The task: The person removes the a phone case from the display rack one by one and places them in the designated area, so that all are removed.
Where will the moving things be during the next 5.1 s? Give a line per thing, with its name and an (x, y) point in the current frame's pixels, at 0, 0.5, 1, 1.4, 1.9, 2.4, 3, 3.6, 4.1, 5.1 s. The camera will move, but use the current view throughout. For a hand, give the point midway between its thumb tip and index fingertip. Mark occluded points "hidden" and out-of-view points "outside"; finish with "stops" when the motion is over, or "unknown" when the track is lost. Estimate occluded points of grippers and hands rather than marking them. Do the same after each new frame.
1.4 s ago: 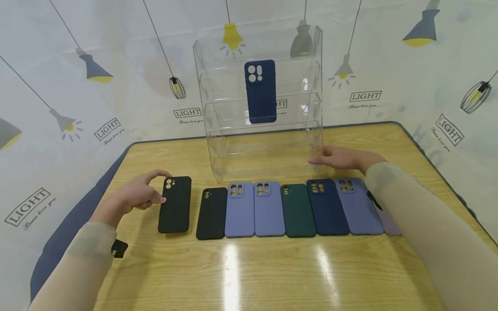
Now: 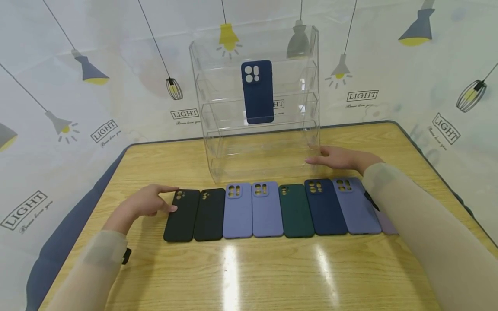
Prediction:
navy blue phone case: (258, 92) (258, 92) (258, 92) (258, 92) (258, 92) (258, 92) (258, 93) (259, 94) (256, 88) (240, 108)
left hand: (183, 196) (183, 197) (188, 178) (210, 144) (238, 89) (245, 78) (246, 84) (248, 86) (244, 83) (227, 99)

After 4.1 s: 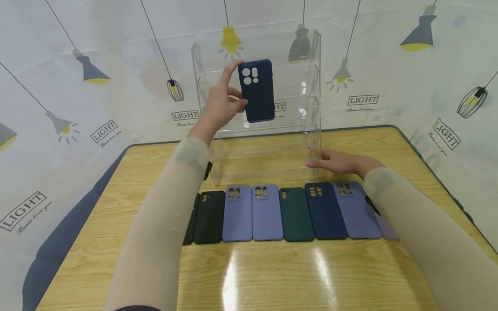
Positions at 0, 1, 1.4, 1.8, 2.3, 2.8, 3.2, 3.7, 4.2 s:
navy blue phone case: (258, 91) (241, 111) (245, 137) (250, 161) (233, 175) (197, 191) (164, 199) (150, 216) (153, 219)
left hand: (246, 85) (229, 101) (233, 127) (239, 148) (222, 162) (189, 175) (160, 182) (149, 198) (154, 201)

